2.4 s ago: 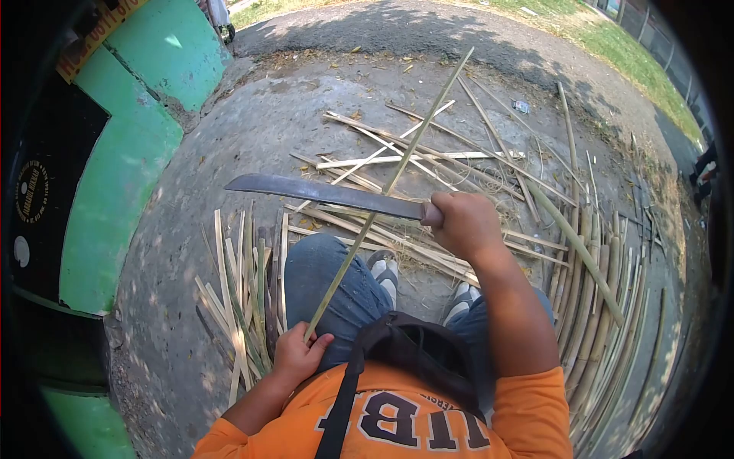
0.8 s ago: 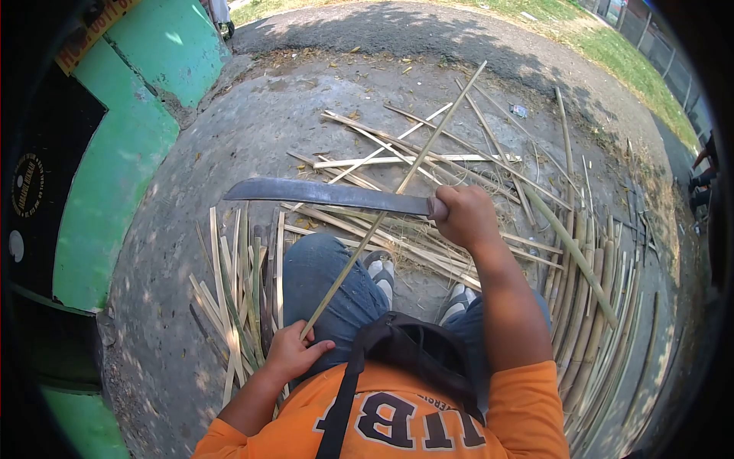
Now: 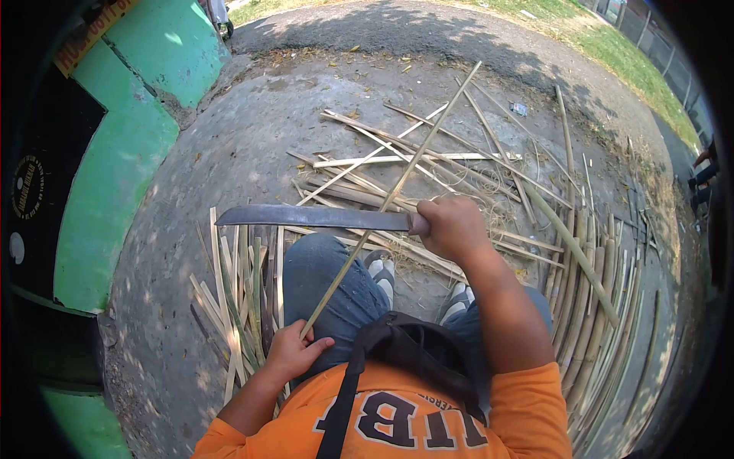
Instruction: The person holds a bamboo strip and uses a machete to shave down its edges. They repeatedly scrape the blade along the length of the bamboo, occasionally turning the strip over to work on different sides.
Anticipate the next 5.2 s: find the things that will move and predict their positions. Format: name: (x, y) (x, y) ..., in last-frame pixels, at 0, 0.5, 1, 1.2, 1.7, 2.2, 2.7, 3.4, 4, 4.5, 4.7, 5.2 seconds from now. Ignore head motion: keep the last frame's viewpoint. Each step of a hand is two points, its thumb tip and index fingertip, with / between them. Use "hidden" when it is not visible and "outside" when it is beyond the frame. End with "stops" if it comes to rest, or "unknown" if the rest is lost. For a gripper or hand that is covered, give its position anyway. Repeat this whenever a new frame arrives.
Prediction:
machete with wooden handle: (338, 218) (341, 219) (370, 177) (373, 184) (366, 193) (365, 185) (371, 176) (393, 138) (400, 157) (397, 152) (411, 129) (423, 122)
right hand: (422, 218)/(430, 217) (423, 225)/(429, 222) (448, 216)/(455, 207) (457, 219)/(464, 206) (439, 225)/(450, 198) (435, 220)/(449, 192) (437, 214)/(449, 189) (451, 196)/(464, 169) (466, 203)/(476, 183) (464, 197)/(474, 174) (471, 186)/(482, 166) (477, 184)/(492, 165)

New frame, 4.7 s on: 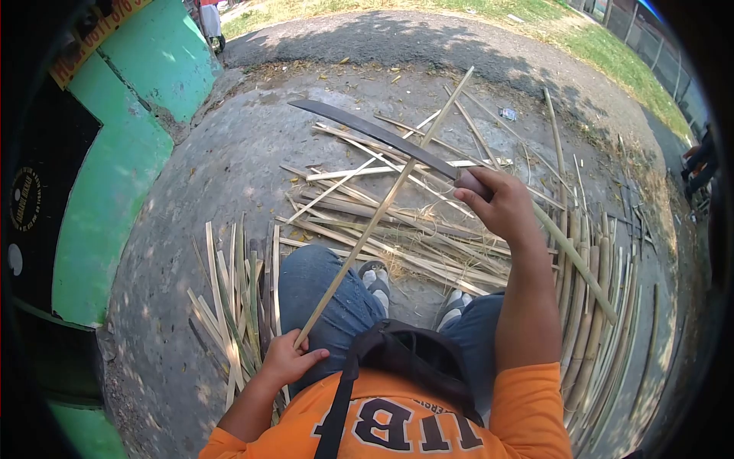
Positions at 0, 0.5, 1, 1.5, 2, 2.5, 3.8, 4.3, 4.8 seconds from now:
machete with wooden handle: (397, 141) (408, 134) (418, 128) (426, 119) (436, 118) (461, 112) (455, 99) (454, 98) (468, 97)
long split bamboo strip: (387, 201) (389, 202) (393, 202) (394, 197) (396, 199) (404, 205) (409, 198) (405, 193) (408, 200)
right hand: (457, 194)/(468, 173) (463, 192)/(477, 172) (470, 187)/(481, 168) (478, 182)/(490, 163) (485, 180)/(496, 164) (499, 173)/(513, 161) (510, 176)/(520, 159) (510, 177)/(520, 159) (520, 174)/(532, 156)

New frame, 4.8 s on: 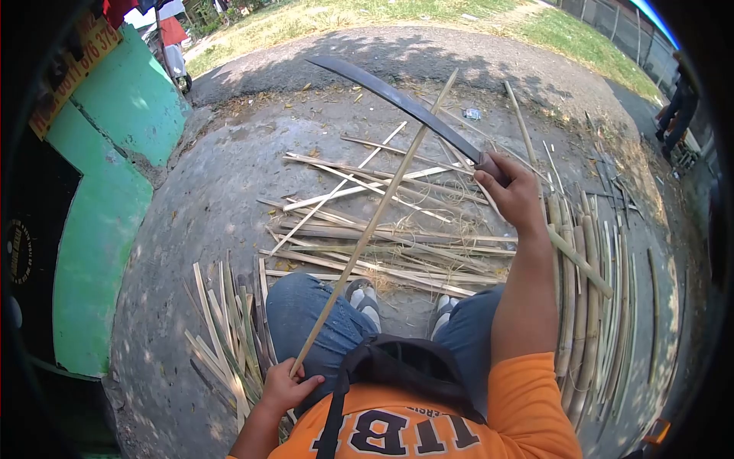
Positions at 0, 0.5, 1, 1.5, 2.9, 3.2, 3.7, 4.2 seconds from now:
machete with wooden handle: (415, 109) (442, 97) (468, 93) (473, 94) (527, 106) (542, 131) (552, 140) (528, 160)
long split bamboo strip: (376, 217) (388, 219) (401, 222) (402, 227) (423, 230) (364, 221) (403, 255) (339, 215)
left hand: (323, 381)/(299, 379) (323, 381)/(300, 378) (324, 381)/(299, 379) (323, 382)/(300, 379) (321, 384)/(298, 383) (317, 379)/(296, 378) (315, 386)/(300, 383) (269, 373)/(274, 371)
right hand: (476, 174)/(487, 153) (489, 167)/(501, 150) (504, 165)/(514, 151) (512, 163)/(522, 149) (536, 159)/(541, 162) (549, 163)/(537, 181) (558, 169)/(543, 184) (530, 182)/(521, 198)

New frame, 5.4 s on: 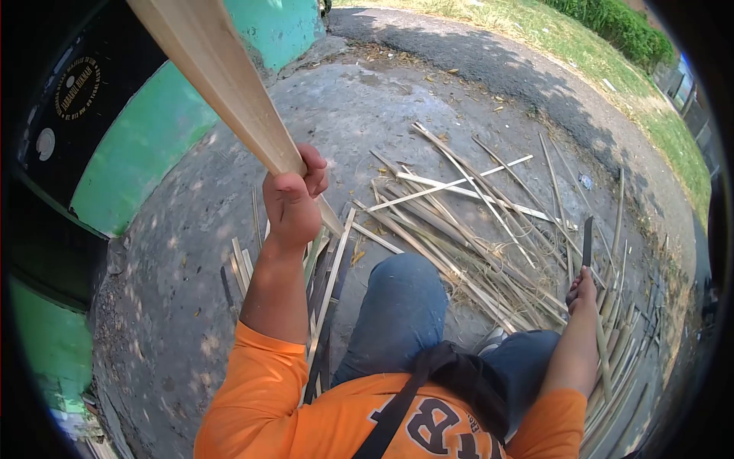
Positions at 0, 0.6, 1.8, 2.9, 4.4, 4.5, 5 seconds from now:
machete with wooden handle: (587, 252) (592, 174) (628, 210) (615, 201) (547, 198) (540, 203) (528, 214)
long split bamboo strip: (273, 149) (325, 122) (447, 204) (487, 262) (426, 231) (462, 259) (470, 302)
left hand: (276, 188)/(319, 162) (246, 133)/(331, 100) (140, 230)/(388, 128) (309, 339)/(488, 219) (483, 391)/(491, 342) (449, 332)/(452, 273) (372, 350)/(351, 332)
right hand: (583, 264)/(580, 270) (579, 217)/(578, 223) (603, 273)/(601, 267) (595, 278)/(603, 262) (546, 279)/(553, 274) (540, 281)/(548, 277) (541, 292)/(549, 288)

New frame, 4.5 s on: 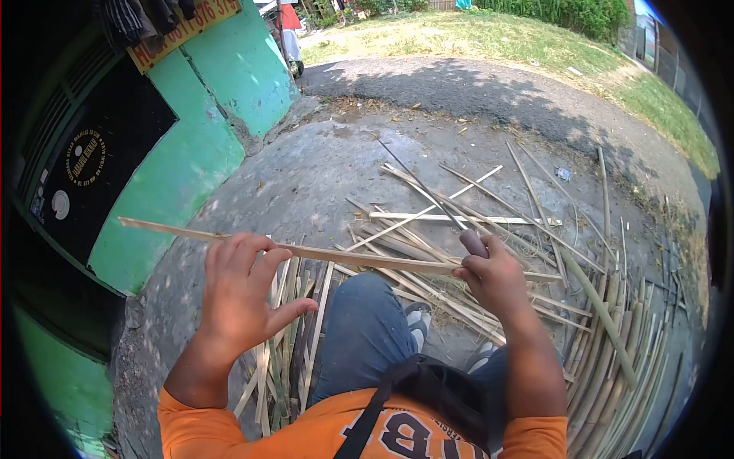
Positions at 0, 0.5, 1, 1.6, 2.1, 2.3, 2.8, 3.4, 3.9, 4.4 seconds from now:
machete with wooden handle: (436, 200) (419, 212) (433, 180) (388, 224) (373, 251) (362, 261) (359, 257) (358, 257) (367, 251) (393, 229)
long split bamboo strip: (333, 256) (380, 300) (428, 272) (407, 207) (401, 228) (398, 230) (398, 231) (398, 236) (402, 235) (422, 227)
left hand: (313, 308)/(286, 255) (303, 346)/(292, 336) (362, 351)/(340, 349) (375, 310)/(356, 310) (377, 306)/(359, 308) (376, 306)/(357, 308) (383, 307)/(364, 309) (383, 313)/(363, 310) stops
right hand: (457, 272)/(468, 267) (457, 282)/(467, 277) (491, 262)/(484, 245) (448, 276)/(463, 260) (418, 296)/(439, 283) (411, 300)/(434, 286) (414, 296)/(441, 282) (414, 293)/(440, 281) (422, 288)/(448, 276) (447, 270)/(471, 259)

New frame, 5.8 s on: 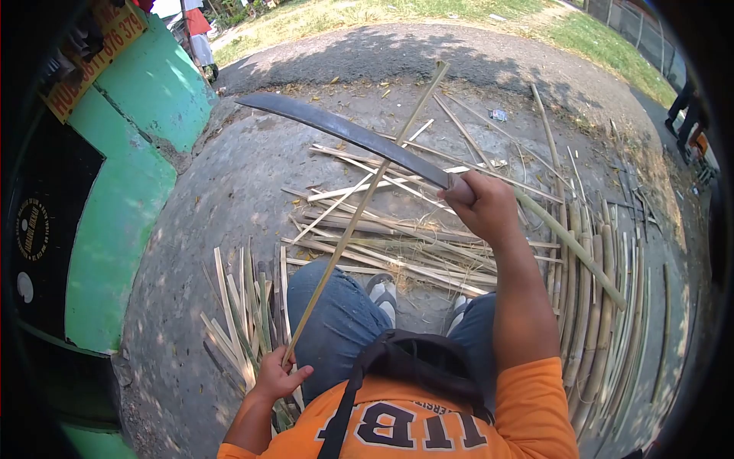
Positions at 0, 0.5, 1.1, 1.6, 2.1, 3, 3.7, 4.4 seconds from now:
machete with wooden handle: (376, 143) (431, 100) (486, 112) (510, 131) (516, 153) (471, 169) (471, 150) (299, 246)
long split bamboo strip: (359, 210) (347, 217) (379, 187) (449, 154) (420, 228) (326, 319) (345, 281) (343, 192)
left hand: (312, 370)/(292, 366) (300, 380)/(280, 378) (325, 356)/(307, 356) (386, 305)/(366, 303) (372, 319)/(336, 268) (278, 388)/(270, 367) (303, 376)/(285, 375) (339, 307)/(318, 309)
right hand: (441, 196)/(463, 190) (468, 175)/(486, 177) (448, 177)/(439, 185) (464, 167)/(461, 182) (483, 158)/(476, 160) (456, 170)/(457, 173) (446, 172)/(450, 179) (396, 263)/(401, 251)

